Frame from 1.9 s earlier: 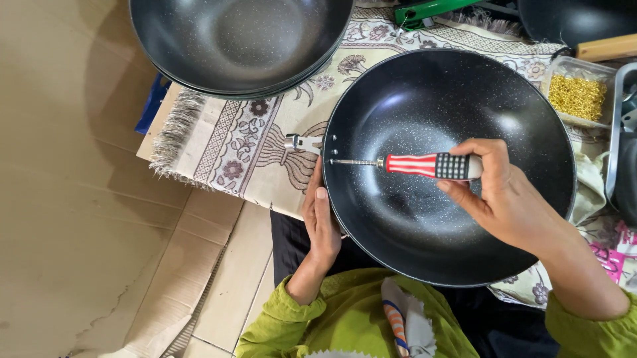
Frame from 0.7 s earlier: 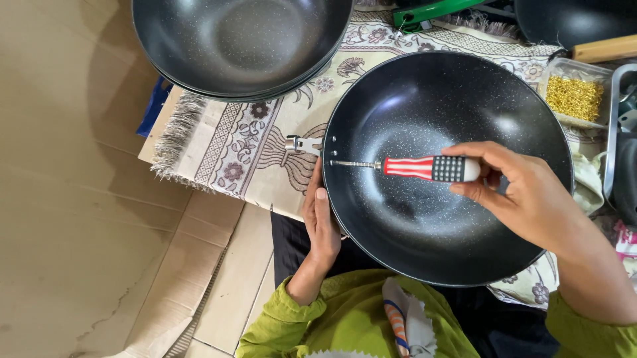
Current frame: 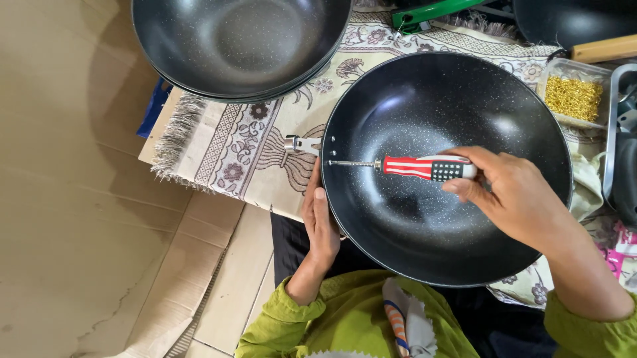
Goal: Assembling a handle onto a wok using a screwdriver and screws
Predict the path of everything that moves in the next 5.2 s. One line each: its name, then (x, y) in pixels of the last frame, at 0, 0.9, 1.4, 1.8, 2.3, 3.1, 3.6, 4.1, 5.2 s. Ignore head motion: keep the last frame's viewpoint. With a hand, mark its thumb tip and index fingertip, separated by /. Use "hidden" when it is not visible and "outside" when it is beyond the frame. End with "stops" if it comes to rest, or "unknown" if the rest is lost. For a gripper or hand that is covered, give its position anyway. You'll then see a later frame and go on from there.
right hand: (448, 187)/(441, 159) (445, 181)/(444, 149) (449, 178)/(455, 163) (446, 190)/(447, 156) (445, 193)/(448, 156) (447, 187)/(449, 154) (445, 186)/(445, 152) (442, 179)/(445, 149) (443, 174)/(437, 170)

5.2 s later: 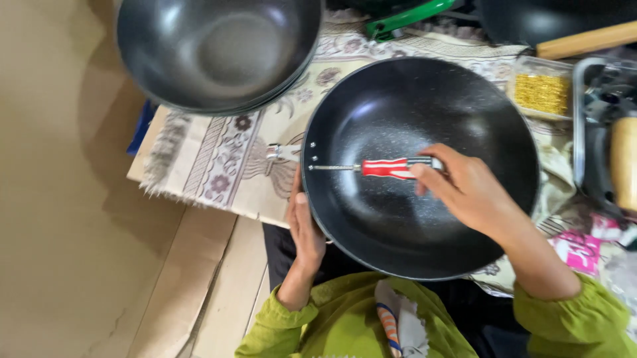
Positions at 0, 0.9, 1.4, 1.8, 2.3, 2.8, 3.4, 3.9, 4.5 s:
black speckled wok with metal bracket: (420, 168) (399, 170) (407, 163) (411, 157) (418, 155) (430, 142) (430, 130) (424, 124) (424, 124)
flag-patterned screwdriver: (383, 168) (551, 161) (516, 167) (521, 171) stops
left hand: (296, 197)/(297, 168) (316, 225)/(344, 221) (387, 273)/(407, 267) unknown
right hand: (418, 171)/(413, 167) (584, 189)/(601, 170) (550, 208)/(555, 184) (437, 266)/(441, 233) (454, 255)/(460, 245) (503, 214)/(504, 193) (590, 172)/(606, 150) (618, 159)/(636, 143) outside

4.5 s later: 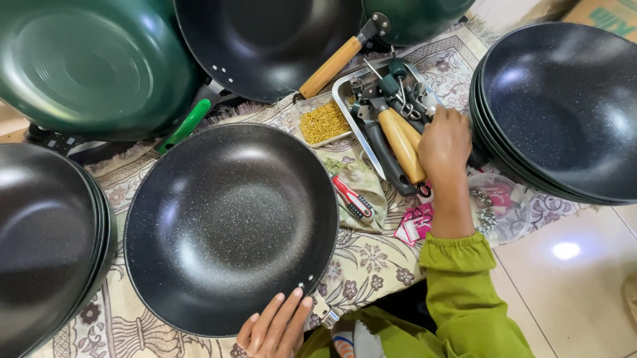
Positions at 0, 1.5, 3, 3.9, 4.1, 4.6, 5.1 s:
black tubular handle grip: (472, 152) (448, 135) (430, 144) (371, 244) (373, 247) (383, 244) (389, 238)
left hand: (300, 315)/(311, 300) (293, 327)/(309, 303) (296, 330)/(310, 307) (296, 341)/(302, 329) (303, 356)/(304, 345) (324, 318)/(326, 294) (336, 299)/(341, 280)
right hand: (430, 127)/(441, 108) (398, 105)/(403, 90) (404, 112)/(409, 98) (365, 243)/(371, 213) (363, 254)/(371, 221) (368, 257)/(367, 230) (375, 251)/(378, 230)

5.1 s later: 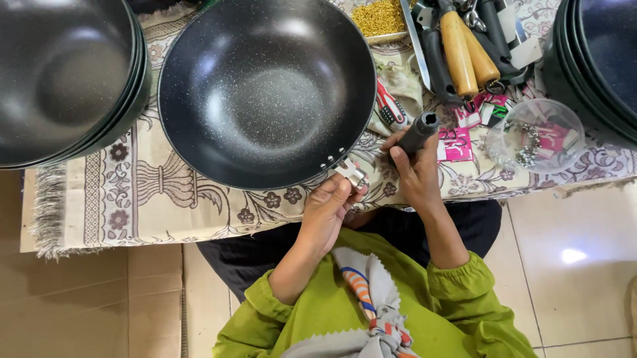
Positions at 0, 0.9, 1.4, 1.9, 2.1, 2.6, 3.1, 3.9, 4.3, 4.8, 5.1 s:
black tubular handle grip: (416, 135) (400, 132) (425, 194) (421, 198) (417, 197) (429, 211) (424, 197) (417, 196) (416, 196) (410, 194) (406, 192)
left hand: (348, 183)/(355, 172) (357, 172)/(364, 154) (361, 172)/(364, 152) (365, 174)/(369, 156) (364, 174)/(365, 160) (363, 175)/(362, 164) (362, 174)/(361, 162) (360, 173)/(367, 153) (360, 173)/(364, 155) (348, 159)/(364, 149) (351, 158)/(362, 149)
right hand: (398, 147)/(407, 126) (389, 155)/(405, 128) (422, 210)/(437, 183) (417, 211)/(431, 187) (414, 210)/(430, 186) (435, 226)/(436, 199) (418, 213)/(440, 193) (411, 206)/(435, 194) (410, 209)/(435, 190) (405, 208)/(428, 193) (399, 207)/(419, 189)

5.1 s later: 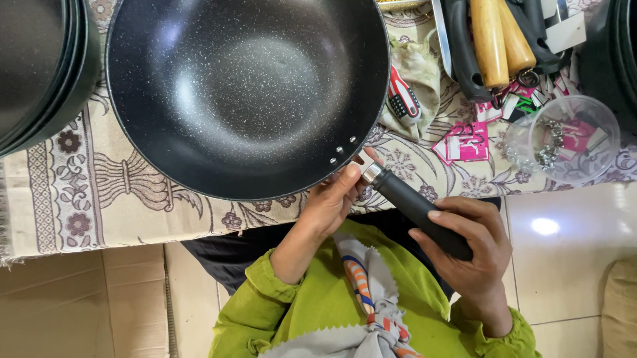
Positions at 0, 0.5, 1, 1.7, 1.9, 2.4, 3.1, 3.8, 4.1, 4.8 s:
black speckled wok with metal bracket: (248, 77) (248, 76) (239, 71) (238, 63) (237, 63) (239, 63) (237, 64) (234, 72) stops
black tubular handle grip: (422, 214) (421, 211) (414, 208) (412, 208) (408, 205) (409, 206) (403, 210) (400, 209) (399, 210) (390, 209)
left hand: (357, 167)/(369, 153) (360, 168)/(370, 154) (348, 164)/(353, 145) (374, 191)/(380, 172) (371, 189)/(379, 170) (371, 193)/(381, 176) (385, 203)/(397, 187) (379, 204)/(392, 187) (377, 205)/(391, 187) (369, 203)/(383, 187)
right hand: (412, 229)/(438, 213) (408, 223)/(429, 212) (404, 217)/(418, 204) (417, 259)/(447, 216) (432, 254)/(465, 220) (434, 253)/(463, 227) (446, 275)/(456, 228) outside outside outside

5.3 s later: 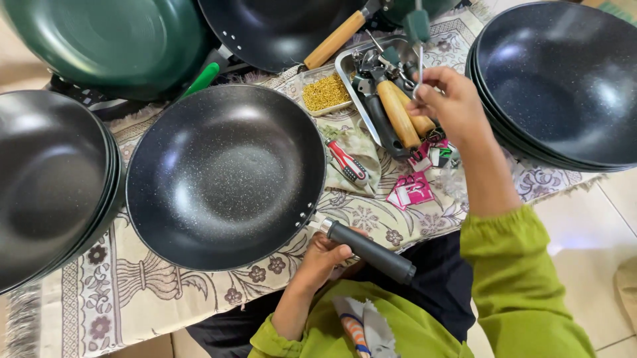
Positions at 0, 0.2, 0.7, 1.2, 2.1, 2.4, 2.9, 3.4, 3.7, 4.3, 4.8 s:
black tubular handle grip: (370, 252) (372, 252) (373, 250) (372, 245) (376, 249) (377, 249) stops
green end cap with long eye bolt: (417, 27) (444, 104) (466, 234) (491, 319) (449, 299) (447, 295) (441, 285) stops
left hand: (351, 250)/(361, 235) (356, 249)/(362, 236) (352, 250)/(363, 231) (372, 272)/(380, 239) (398, 275)/(405, 246) (400, 275)/(407, 246) (400, 275)/(409, 247) (423, 288)/(415, 248) (426, 285)/(415, 246) (415, 276)/(412, 245) (400, 268)/(405, 241)
right hand: (423, 91)/(416, 83) (439, 131)/(440, 119) (468, 242)/(468, 222) (509, 325)/(494, 306) (465, 313)/(473, 297) (466, 310)/(478, 303) (460, 297)/(474, 295) (459, 297)/(474, 282) (473, 302)/(473, 279) (461, 304)/(472, 300) (460, 297)/(474, 293)

